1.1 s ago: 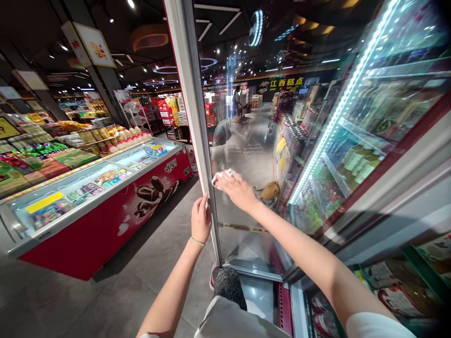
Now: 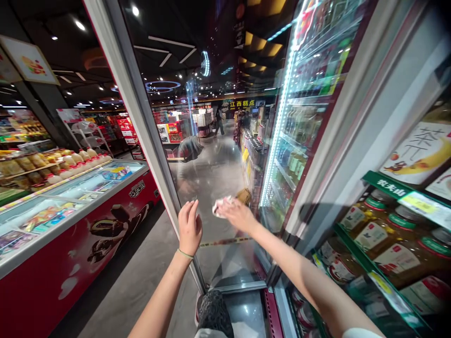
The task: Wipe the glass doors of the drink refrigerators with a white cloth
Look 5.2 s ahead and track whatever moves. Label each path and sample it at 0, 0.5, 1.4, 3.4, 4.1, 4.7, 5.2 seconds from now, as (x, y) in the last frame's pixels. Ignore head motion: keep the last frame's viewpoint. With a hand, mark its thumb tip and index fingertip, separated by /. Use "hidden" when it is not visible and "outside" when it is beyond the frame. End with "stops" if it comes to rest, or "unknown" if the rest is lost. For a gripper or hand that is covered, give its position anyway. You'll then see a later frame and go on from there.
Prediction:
white cloth: (222, 206) (236, 213) (261, 167) (252, 182) (196, 211) (273, 194) (255, 199)
left hand: (198, 216)/(198, 201) (216, 210)/(220, 195) (223, 209)/(223, 193) (176, 195)/(178, 185) (179, 189)/(186, 180) (195, 197)/(201, 185) (197, 196)/(201, 184)
right hand: (230, 212)/(219, 209) (241, 215)/(230, 213) (253, 181)/(252, 169) (246, 193)/(246, 182) (199, 215)/(194, 214) (260, 200)/(268, 191) (256, 207)/(253, 199)

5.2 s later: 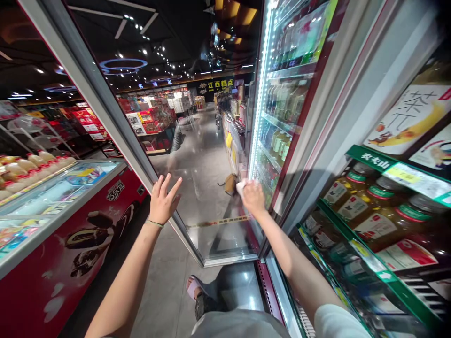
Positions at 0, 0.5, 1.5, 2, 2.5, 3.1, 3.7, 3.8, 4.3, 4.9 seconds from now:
white cloth: (242, 187) (207, 202) (151, 158) (142, 130) (204, 46) (148, 72) (105, 33) outside outside (153, 126)
glass refrigerator door: (208, 146) (214, 146) (208, 148) (207, 151) (194, 145) (190, 144) (196, 131) (196, 131) (198, 133) (197, 141)
left hand: (179, 194)/(181, 180) (179, 194)/(181, 181) (133, 183)/(125, 167) (126, 141)/(107, 121) (109, 86)/(93, 48) (94, 76)/(77, 37) outside outside (45, 2)/outside (115, 51)/(111, 7)
right hand: (244, 194)/(240, 187) (215, 206)/(204, 202) (159, 172)/(139, 162) (153, 143)/(134, 129) (204, 70)/(200, 28) (161, 89)/(141, 62) (124, 61)/(88, 44) (114, 33)/outside (101, 7)/outside (166, 121)/(149, 123)

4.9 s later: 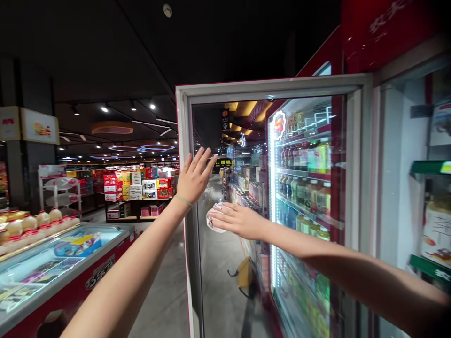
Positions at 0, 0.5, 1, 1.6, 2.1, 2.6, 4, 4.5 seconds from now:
white cloth: (214, 218) (241, 213) (265, 220) (323, 184) (334, 203) (340, 223) (321, 179) (337, 164)
glass refrigerator door: (266, 244) (265, 244) (262, 242) (258, 238) (260, 234) hidden (257, 237) (261, 237)
left hand: (208, 172)/(218, 157) (226, 178)/(220, 159) (228, 181)/(225, 162) stops
right hand: (226, 215)/(212, 215) (254, 219)/(238, 220) (272, 225)/(256, 224) (316, 194)/(307, 176) (325, 215)/(337, 196) (331, 234)/(346, 219) (314, 189)/(324, 170) (327, 172)/(338, 156)

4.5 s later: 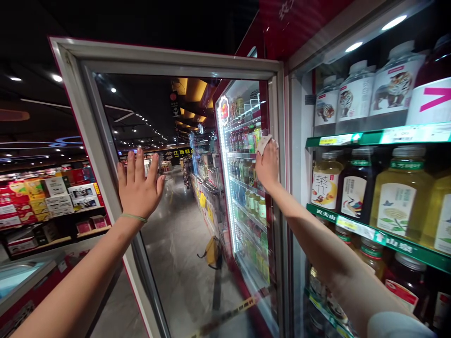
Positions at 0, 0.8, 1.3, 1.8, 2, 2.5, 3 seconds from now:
white cloth: (264, 145) (222, 149) (259, 129) (266, 133) (194, 185) (268, 181) hidden
glass refrigerator door: (206, 225) (211, 227) (207, 229) (208, 230) (204, 224) (202, 215) (194, 212)
right hand: (258, 152)/(265, 138) (223, 161)/(221, 142) (251, 135)/(258, 122) (256, 142)/(261, 127) (202, 194)/(197, 177) (262, 193)/(270, 179) unknown

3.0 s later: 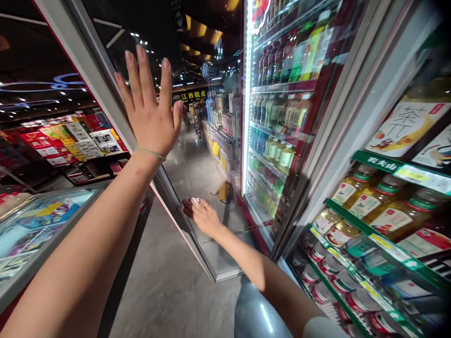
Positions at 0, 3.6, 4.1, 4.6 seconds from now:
glass refrigerator door: (218, 150) hidden hidden (271, 212)

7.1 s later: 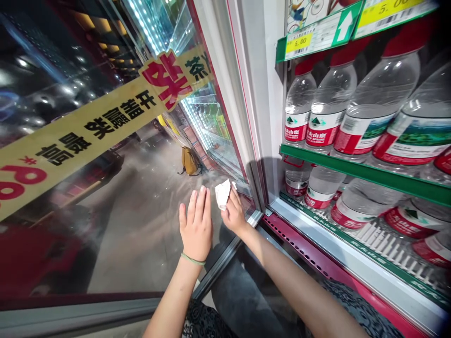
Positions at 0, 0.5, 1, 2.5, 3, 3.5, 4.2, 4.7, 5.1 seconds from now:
white cloth: (223, 193) (241, 175) hidden (154, 170) hidden hidden outside outside outside
glass refrigerator door: (106, 38) (87, 40) (96, 53) outside outside hidden hidden hidden hidden
left hand: (207, 211)/(210, 192) (190, 218)/(181, 199) (189, 219)/(178, 201) (146, 219)/(114, 194) (120, 215)/(70, 187) (98, 213)/(6, 182) (52, 202)/outside (31, 216)/outside (0, 221)/outside
right hand: (228, 200)/(224, 186) (230, 182)/(230, 174) unknown

